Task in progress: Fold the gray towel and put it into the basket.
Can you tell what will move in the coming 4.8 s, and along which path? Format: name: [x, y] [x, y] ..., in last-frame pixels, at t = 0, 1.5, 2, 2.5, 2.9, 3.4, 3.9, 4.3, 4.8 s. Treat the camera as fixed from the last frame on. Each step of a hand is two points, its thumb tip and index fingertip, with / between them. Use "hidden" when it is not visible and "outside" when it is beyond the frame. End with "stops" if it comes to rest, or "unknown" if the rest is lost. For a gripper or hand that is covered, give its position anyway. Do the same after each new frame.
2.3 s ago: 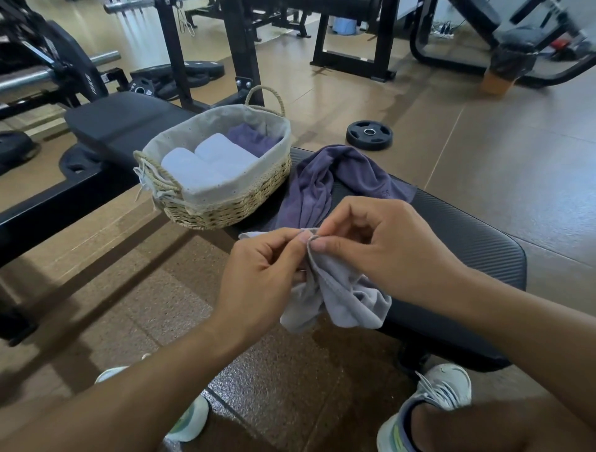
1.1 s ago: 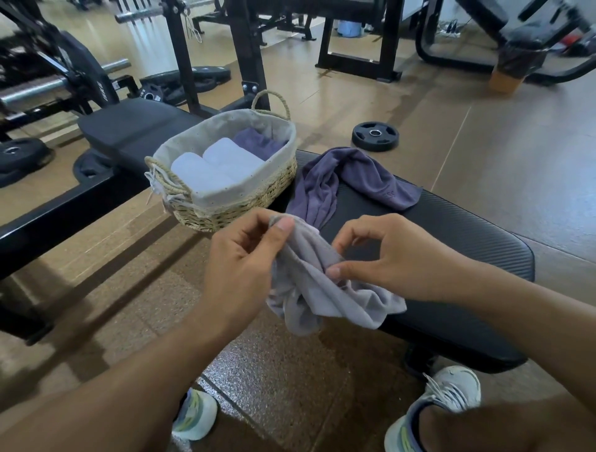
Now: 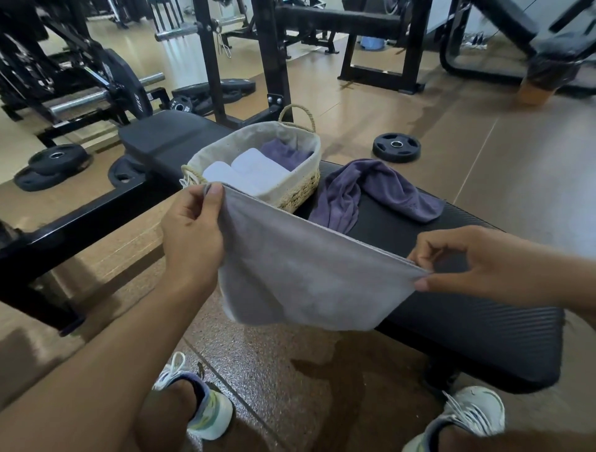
gray towel: [303, 268] [349, 291] [323, 296] [338, 307] [350, 316] [365, 327] [356, 327] [360, 324] [358, 336]
left hand: [216, 183]/[226, 194] [248, 216]/[262, 219] [307, 240]/[308, 246] unknown
right hand: [413, 285]/[430, 277] [426, 260]/[425, 245] [352, 320]/[341, 317] unknown

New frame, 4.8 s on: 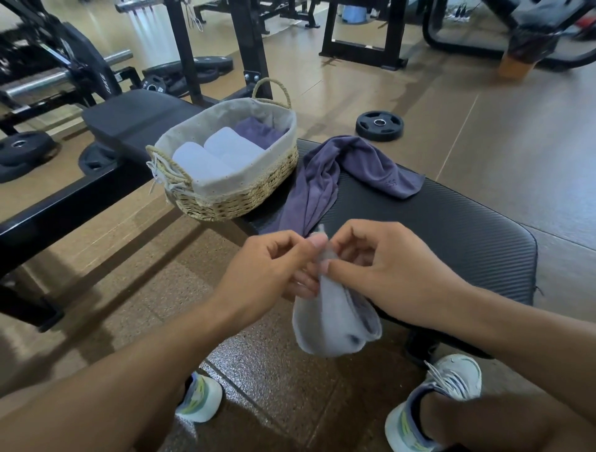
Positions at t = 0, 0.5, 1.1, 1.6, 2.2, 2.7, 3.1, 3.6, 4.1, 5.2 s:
gray towel: [333, 312] [304, 330] [331, 323] [330, 280] [324, 304] [304, 304] [307, 314] [285, 286] [354, 249] [355, 258]
left hand: [323, 238]/[320, 261] [328, 312]/[319, 288] [313, 291]/[324, 258] [264, 252]/[294, 225] [319, 268]/[318, 262] [313, 247]/[324, 260] [336, 272]/[327, 274] [270, 224]/[263, 221] [257, 205]/[251, 205] [269, 222]/[267, 222]
right hand: [321, 265]/[327, 262] [333, 296]/[304, 231] [329, 291]/[347, 278] [346, 250]/[358, 242] [321, 257]/[331, 243] [321, 264]/[330, 255] [316, 272]/[330, 259] [321, 316]/[324, 295] [417, 228]/[422, 218] [426, 225]/[430, 224]

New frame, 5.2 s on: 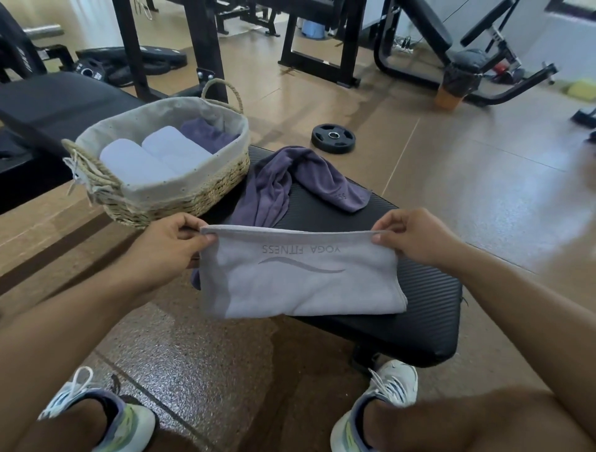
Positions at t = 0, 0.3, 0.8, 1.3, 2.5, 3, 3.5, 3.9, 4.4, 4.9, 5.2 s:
gray towel: [303, 272] [302, 272] [302, 273] [303, 273] [314, 281] [322, 283] [314, 274] [315, 269] [300, 268] [269, 280] [262, 283]
left hand: [213, 233]/[211, 233] [213, 231]/[212, 230] [214, 228]/[217, 229] [224, 226]/[218, 234] [195, 267]/[185, 260] [238, 283]/[226, 255] [235, 250]/[209, 242] [225, 238]/[230, 235] [239, 216]/[239, 219] [268, 223]/[273, 220] [264, 220]/[269, 218]
right hand: [371, 240]/[375, 238] [368, 231]/[363, 233] [364, 242]/[370, 237] [361, 235]/[369, 237] [394, 242]/[405, 234] [390, 244]/[404, 231] [389, 231]/[384, 232] [378, 219]/[385, 228] [343, 195]/[361, 200] [269, 216]/[288, 218] [279, 217]/[278, 225]

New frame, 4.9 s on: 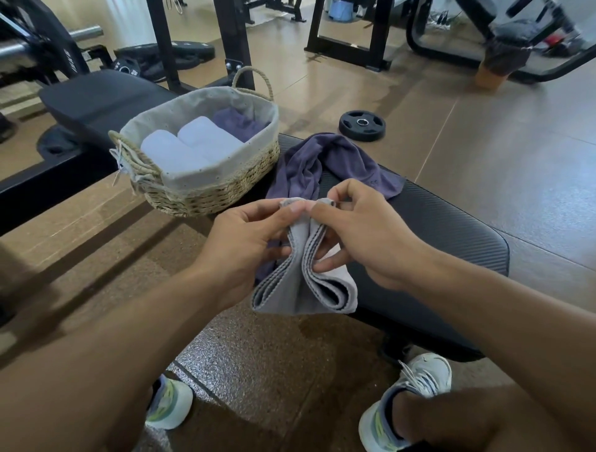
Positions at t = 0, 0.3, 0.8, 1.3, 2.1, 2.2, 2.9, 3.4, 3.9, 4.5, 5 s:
gray towel: [304, 266] [296, 268] [313, 268] [324, 248] [343, 270] [343, 270] [341, 267] [331, 268] [332, 268] [336, 254] [343, 255]
left hand: [303, 208]/[307, 206] [299, 205]/[303, 204] [320, 239]/[297, 186] [295, 263]/[300, 228] [317, 251]/[308, 225] [317, 239]/[307, 229] [301, 209]/[293, 207] [343, 305]/[326, 224] [336, 261]/[324, 214] [319, 285]/[322, 252] [314, 239]/[303, 230]
right hand: [304, 201]/[323, 204] [313, 203]/[312, 211] [314, 228]/[311, 196] [338, 202]/[342, 207] [362, 233]/[361, 232] [363, 231]/[360, 230] [361, 230]/[359, 226] [334, 257]/[335, 223] [342, 253]/[343, 222] [360, 276]/[334, 241] [363, 251]/[357, 236]

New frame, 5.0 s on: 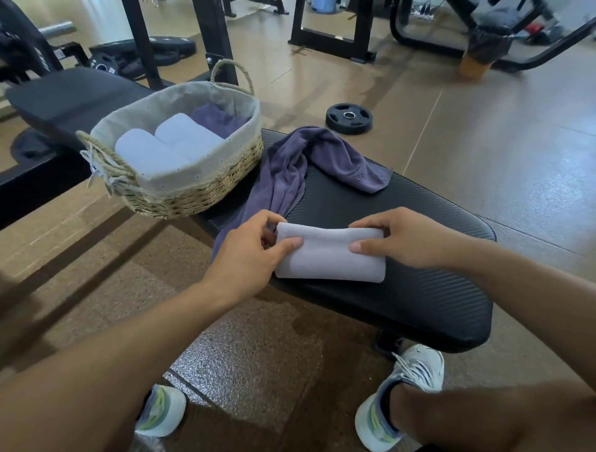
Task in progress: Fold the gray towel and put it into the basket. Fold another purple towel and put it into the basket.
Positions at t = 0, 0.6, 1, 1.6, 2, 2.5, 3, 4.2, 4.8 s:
gray towel: [330, 253] [333, 280] [326, 263] [305, 270] [291, 239] [193, 133] [159, 139] stops
purple towel: [300, 171] [300, 171] [300, 171] [300, 171] [300, 171] [300, 171] [300, 171] [300, 171] [294, 208]
left hand: [300, 238]/[288, 229] [300, 276]/[299, 269] [308, 284]/[300, 237] [298, 263]/[289, 251] [263, 214]/[257, 194] [142, 145]/[98, 107] [110, 145]/[52, 114] [133, 148]/[67, 99] [250, 251]/[241, 226]
right hand: [350, 248]/[343, 232] [350, 274]/[341, 264] [348, 265]/[336, 239] [307, 265]/[289, 231] [294, 229]/[276, 201] [204, 114]/[211, 135] [157, 122]/[181, 131] [187, 101]/[180, 96] [309, 216]/[320, 227]

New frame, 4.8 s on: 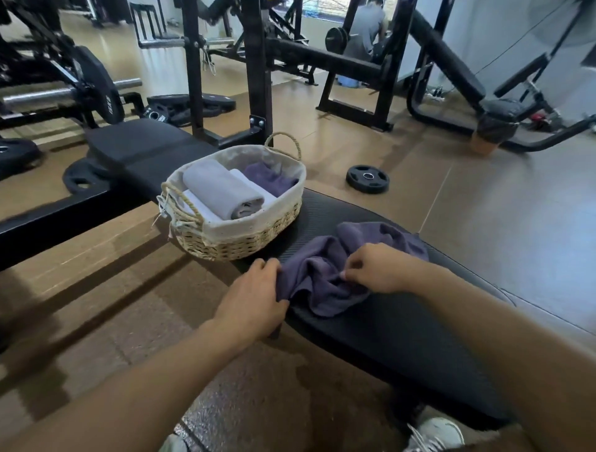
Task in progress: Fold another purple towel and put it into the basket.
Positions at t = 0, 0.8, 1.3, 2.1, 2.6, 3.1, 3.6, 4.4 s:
purple towel: [337, 266] [349, 307] [341, 313] [346, 261] [329, 289] [326, 291] [330, 284] [338, 284]
left hand: [288, 300]/[282, 274] [275, 269]/[264, 267] [291, 263]/[272, 282] [310, 270]/[314, 265] [317, 280]/[314, 270] [321, 271]/[318, 264] [320, 278]/[317, 261] [313, 277]/[319, 267]
right hand: [344, 272]/[353, 284] [359, 285]/[376, 299] [368, 298]/[385, 304] [357, 259]/[369, 271] [325, 298]/[313, 259] [327, 285]/[315, 277] [331, 278]/[341, 276] [331, 277]/[328, 275]

